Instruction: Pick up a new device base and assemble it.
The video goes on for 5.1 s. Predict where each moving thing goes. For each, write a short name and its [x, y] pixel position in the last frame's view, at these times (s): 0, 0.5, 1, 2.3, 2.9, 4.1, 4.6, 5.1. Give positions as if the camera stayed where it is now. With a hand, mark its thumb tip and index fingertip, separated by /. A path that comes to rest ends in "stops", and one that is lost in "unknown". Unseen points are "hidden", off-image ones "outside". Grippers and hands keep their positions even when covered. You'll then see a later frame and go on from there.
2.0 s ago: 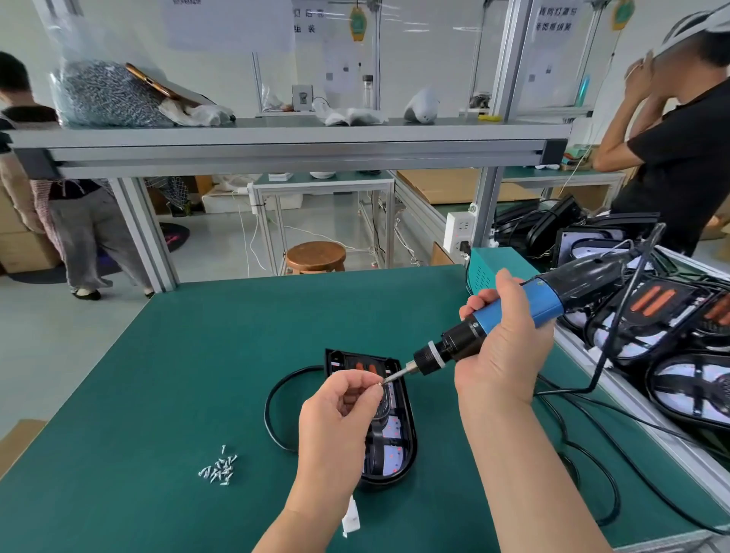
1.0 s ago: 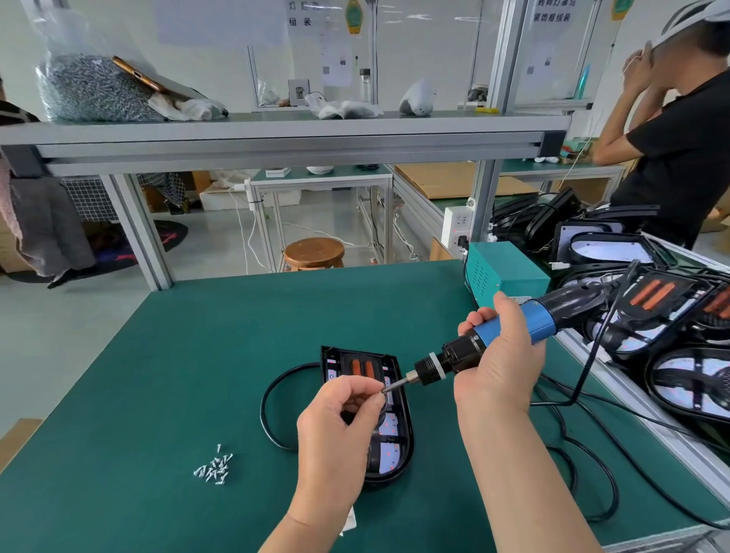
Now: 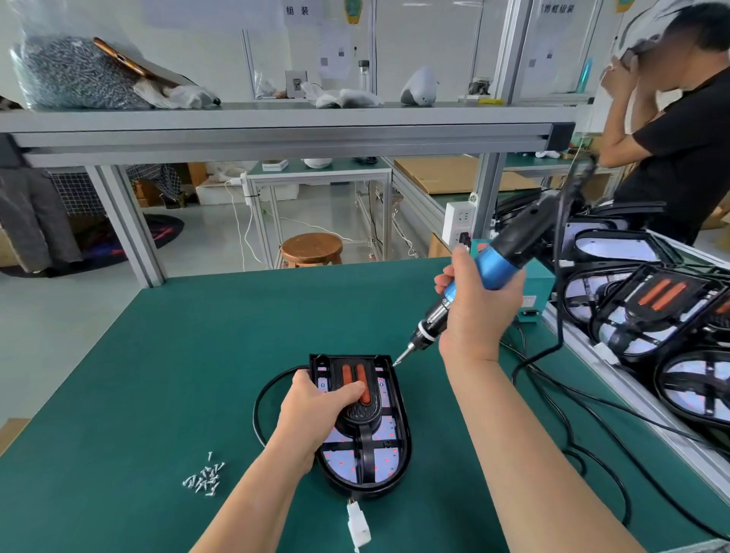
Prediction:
blue and black electric screwdriver: [488, 271] [444, 274] [428, 271] [445, 247] [471, 383] [467, 385] [475, 385] [477, 383]
small silver screw: [396, 364] [383, 367] [380, 368] hidden hidden hidden hidden hidden
small silver screw: hidden hidden hidden hidden hidden hidden [372, 419] [387, 431]
left hand: [371, 387]/[337, 384] [367, 387]/[338, 380] [367, 384]/[336, 381] [364, 384]/[334, 381] [365, 389]/[329, 391] [214, 429]/[219, 436] [360, 424]/[373, 421] [381, 435]/[393, 432]
right hand: [458, 250]/[477, 252] [416, 258]/[435, 256] [399, 260]/[415, 260] [410, 239]/[427, 233] [461, 350]/[458, 359] [460, 348]/[452, 357] [486, 345]/[470, 357] [489, 345]/[472, 356]

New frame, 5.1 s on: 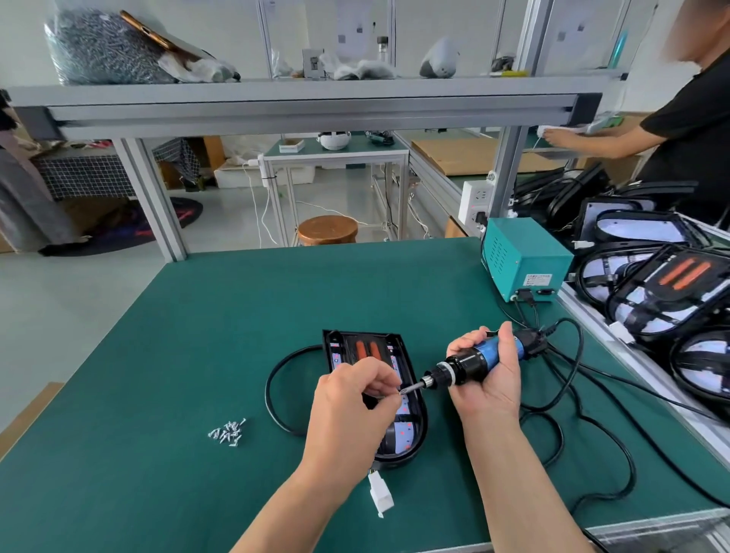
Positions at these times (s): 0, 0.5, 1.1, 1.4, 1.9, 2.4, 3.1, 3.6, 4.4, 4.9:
blue and black electric screwdriver: [488, 355] [488, 355] [486, 355] [486, 354] [484, 354] [486, 355] [513, 307] [467, 289] [459, 294] [443, 296]
small silver screw: [398, 392] [398, 393] [400, 395] [400, 396] [402, 398] [403, 399] [412, 398] [407, 405] [405, 407] hidden
left hand: [393, 397]/[404, 393] [392, 399]/[408, 392] [390, 400]/[407, 390] [388, 402]/[404, 391] [375, 412]/[403, 396] [412, 402]/[401, 373] [385, 378]/[344, 366] [382, 377]/[342, 364] stops
right hand: [501, 318]/[483, 329] [500, 318]/[484, 330] [500, 319]/[483, 330] [498, 318]/[482, 329] [491, 318]/[478, 329] [495, 319]/[482, 330] [493, 277]/[498, 287] [436, 270]/[448, 275] [423, 285]/[437, 278] [405, 298]/[420, 291]

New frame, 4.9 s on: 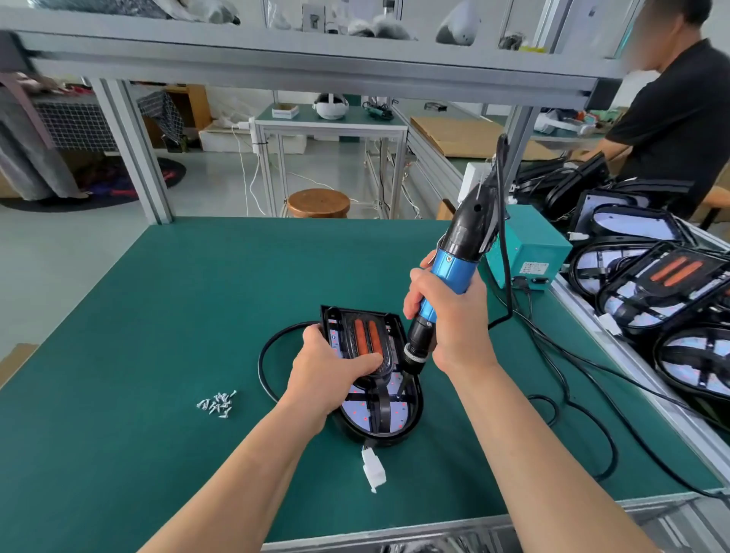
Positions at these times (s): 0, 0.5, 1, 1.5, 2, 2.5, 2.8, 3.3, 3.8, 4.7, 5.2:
blue and black electric screwdriver: [449, 277] [509, 257] [464, 336] [463, 332] [466, 330] [468, 328] [474, 332] [473, 329] [477, 324] [446, 216] [381, 213]
small silver screw: hidden hidden hidden hidden hidden hidden [391, 379] [396, 381] [394, 380] [344, 315] [329, 318]
left hand: [381, 355]/[339, 336] [380, 355]/[336, 337] [379, 352]/[334, 334] [304, 342]/[295, 346] [237, 382]/[228, 383] [294, 367]/[296, 367] [378, 388]/[390, 377] [386, 378]/[399, 353] [383, 371]/[398, 337] [365, 343]/[341, 334] [361, 340]/[342, 337]
right hand: [409, 277]/[426, 271] [478, 239]/[484, 231] [463, 298]/[455, 301] [464, 296]/[450, 301] [469, 295]/[453, 302] [472, 295]/[455, 300] [489, 295]/[468, 302] [484, 295]/[466, 303] [479, 289]/[472, 298] [418, 189]/[428, 198] [347, 196]/[362, 197]

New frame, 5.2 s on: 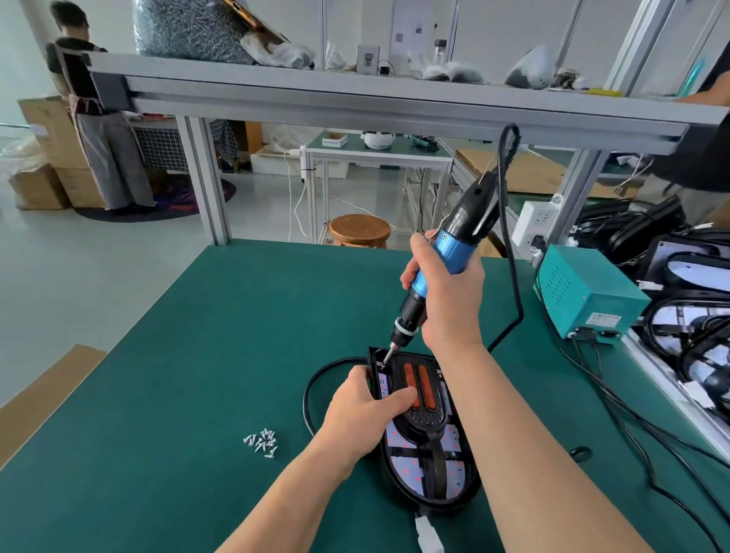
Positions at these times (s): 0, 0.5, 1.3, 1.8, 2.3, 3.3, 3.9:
blue and black electric screwdriver: [447, 258] [439, 260] [428, 265] [556, 288] [526, 409] [528, 408] [545, 407]
left hand: [416, 390]/[393, 382] [414, 391]/[393, 384] [419, 392]/[397, 383] [419, 393]/[397, 383] [419, 388]/[391, 380] [284, 415]/[279, 426] [432, 446]/[443, 447]
right hand: [414, 238]/[428, 240] [404, 249]/[422, 247] [390, 255]/[401, 246] [532, 248]/[532, 260] [532, 365]/[516, 370] [535, 365]/[517, 368] [565, 365]/[539, 364]

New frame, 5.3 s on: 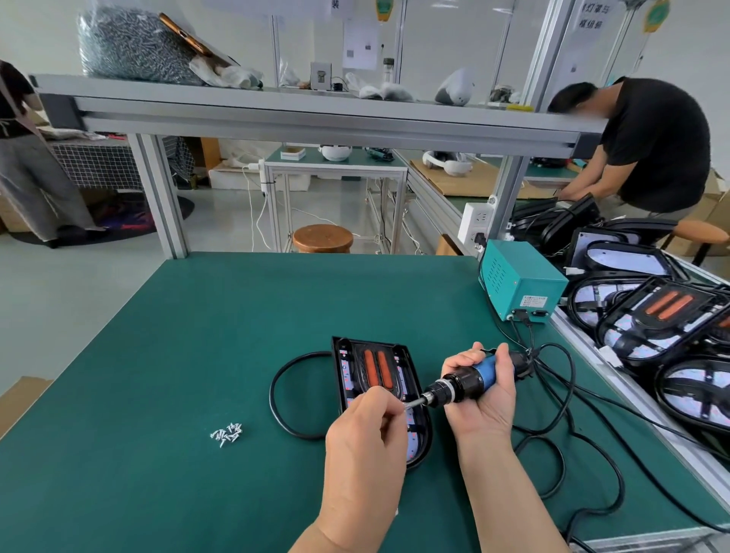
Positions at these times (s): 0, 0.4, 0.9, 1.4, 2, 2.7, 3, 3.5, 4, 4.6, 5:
blue and black electric screwdriver: [482, 375] [482, 374] [480, 375] [479, 374] [479, 370] [476, 370] [475, 372] [474, 371] [474, 372] [472, 372] [469, 332]
small silver screw: [405, 406] [404, 405] [408, 408] [407, 410] hidden hidden hidden [399, 425] [399, 427] [404, 428] [392, 419]
left hand: [392, 415]/[401, 425] [390, 414]/[399, 424] [393, 412]/[399, 427] [393, 413]/[396, 429] [400, 438]/[418, 417] [406, 418]/[417, 415] [443, 413]/[426, 392] [346, 347]/[312, 344] [374, 372]/[353, 353] [367, 369]/[356, 355] [367, 370]/[356, 356]
right hand: [496, 339]/[476, 343] [494, 338]/[474, 343] [493, 338]/[472, 342] [491, 337]/[470, 342] [496, 338]/[467, 341] [491, 337]/[462, 341] [491, 337]/[463, 341] [488, 337]/[464, 342] [487, 336]/[462, 341] [482, 333]/[460, 342] [466, 293]/[450, 307]

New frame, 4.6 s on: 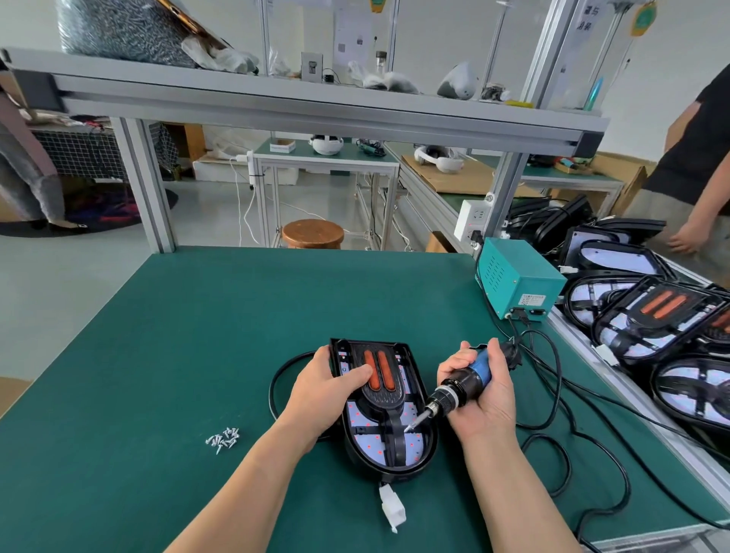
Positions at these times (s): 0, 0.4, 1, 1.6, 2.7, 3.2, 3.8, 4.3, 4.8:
blue and black electric screwdriver: [476, 372] [475, 332] [446, 288] [431, 285] [410, 298] [404, 305] [408, 304] [396, 306] [395, 306]
small silver screw: [407, 430] [396, 422] [373, 427] [366, 416] [362, 425] [361, 425] [363, 425] hidden hidden
right hand: [485, 333]/[463, 342] [473, 293]/[456, 306] [418, 260]/[423, 269] [399, 261]/[409, 268] [373, 280]/[382, 279] [366, 293]/[378, 278] [369, 295]/[381, 279] [354, 302]/[368, 286] [355, 307]/[369, 301]

